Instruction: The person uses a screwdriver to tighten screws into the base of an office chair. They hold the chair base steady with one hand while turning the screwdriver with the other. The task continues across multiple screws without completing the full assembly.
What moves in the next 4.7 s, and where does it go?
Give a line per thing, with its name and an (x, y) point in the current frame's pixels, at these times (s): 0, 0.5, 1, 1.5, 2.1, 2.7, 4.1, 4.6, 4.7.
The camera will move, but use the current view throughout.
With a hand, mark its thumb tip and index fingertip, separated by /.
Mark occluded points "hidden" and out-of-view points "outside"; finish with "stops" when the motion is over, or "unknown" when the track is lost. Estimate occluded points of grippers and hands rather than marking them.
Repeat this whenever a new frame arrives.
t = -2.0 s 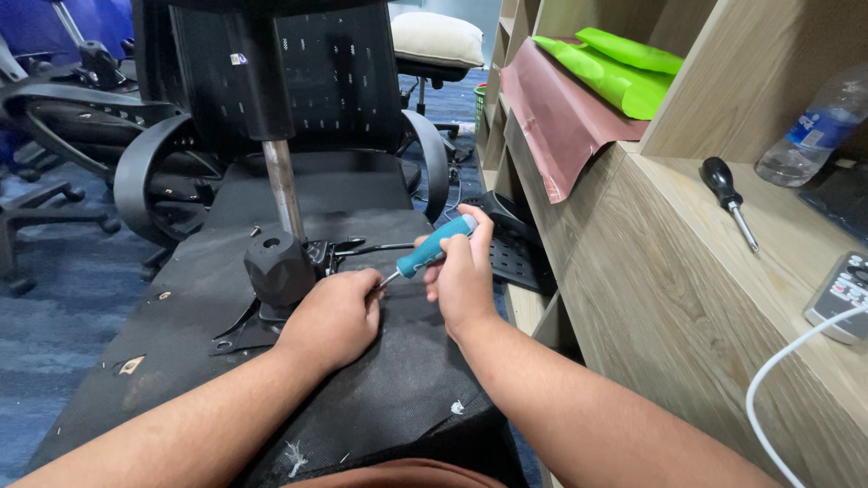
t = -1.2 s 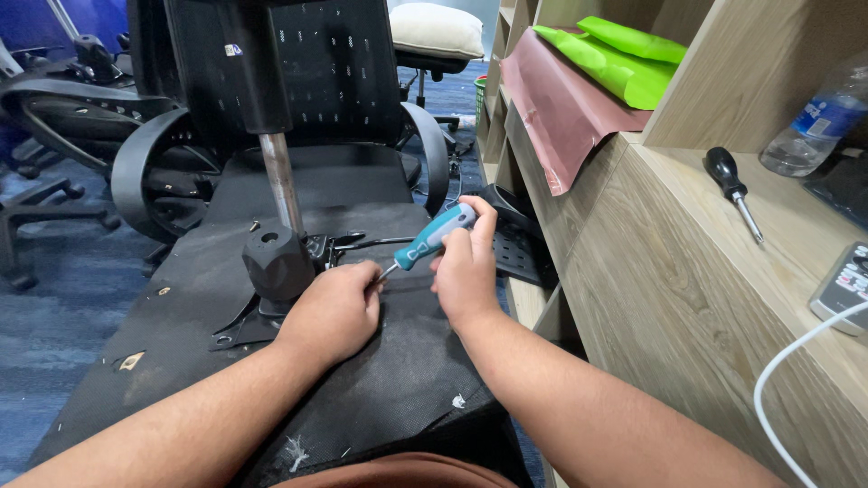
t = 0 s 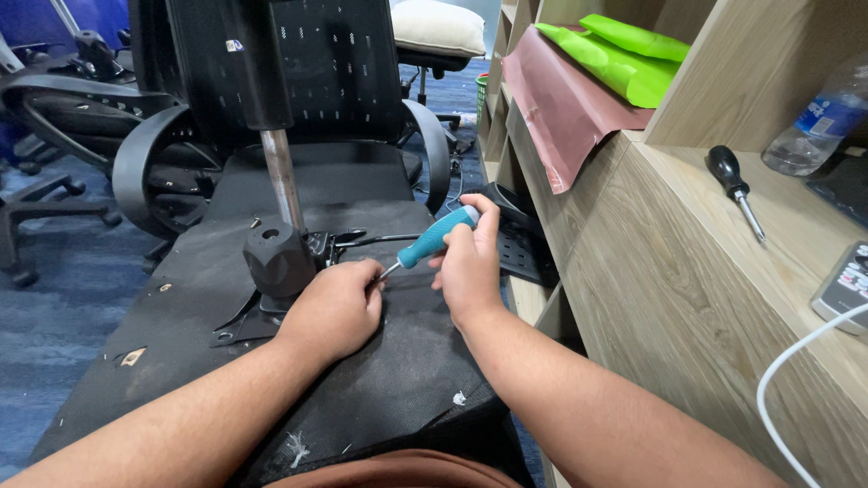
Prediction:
teal-handled screwdriver: (429, 243) (427, 247) (429, 250) (427, 249) (428, 255) (430, 259) (427, 261) (441, 260) (444, 256)
right hand: (455, 227)/(461, 199) (452, 230)/(458, 209) (452, 226)/(459, 224) (448, 205)/(456, 209) (449, 224)/(450, 207) (461, 220)/(471, 197) (448, 231)/(445, 215) (399, 260)/(403, 221) (384, 266)/(391, 223)

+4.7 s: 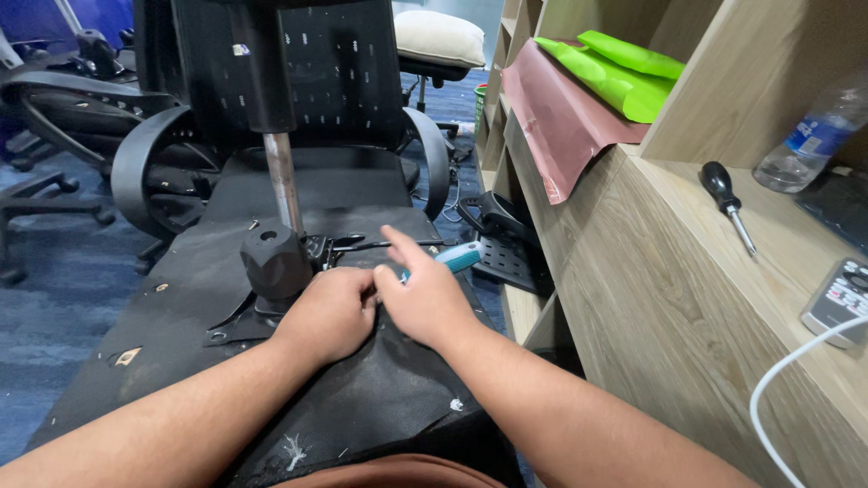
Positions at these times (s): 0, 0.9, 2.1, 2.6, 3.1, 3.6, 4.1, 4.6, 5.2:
teal-handled screwdriver: (442, 262) (415, 274) (423, 252) (426, 261) (421, 254) (451, 264) (439, 267) (435, 277) (431, 277)
left hand: (376, 295)/(380, 291) (377, 295)/(374, 296) (372, 292)/(376, 287) (376, 297)/(374, 295) (382, 295)/(388, 286) (399, 307)/(399, 300) (391, 301)/(383, 299) (387, 303)/(390, 295) (388, 301)/(392, 292)
right hand: (383, 270)/(390, 227) (424, 249)/(470, 208) (404, 251)/(411, 223) (440, 231)/(455, 236) (436, 238)/(433, 239) (475, 254)/(477, 230) (460, 268)/(454, 238) (467, 272)/(452, 244) (454, 257)/(446, 260)

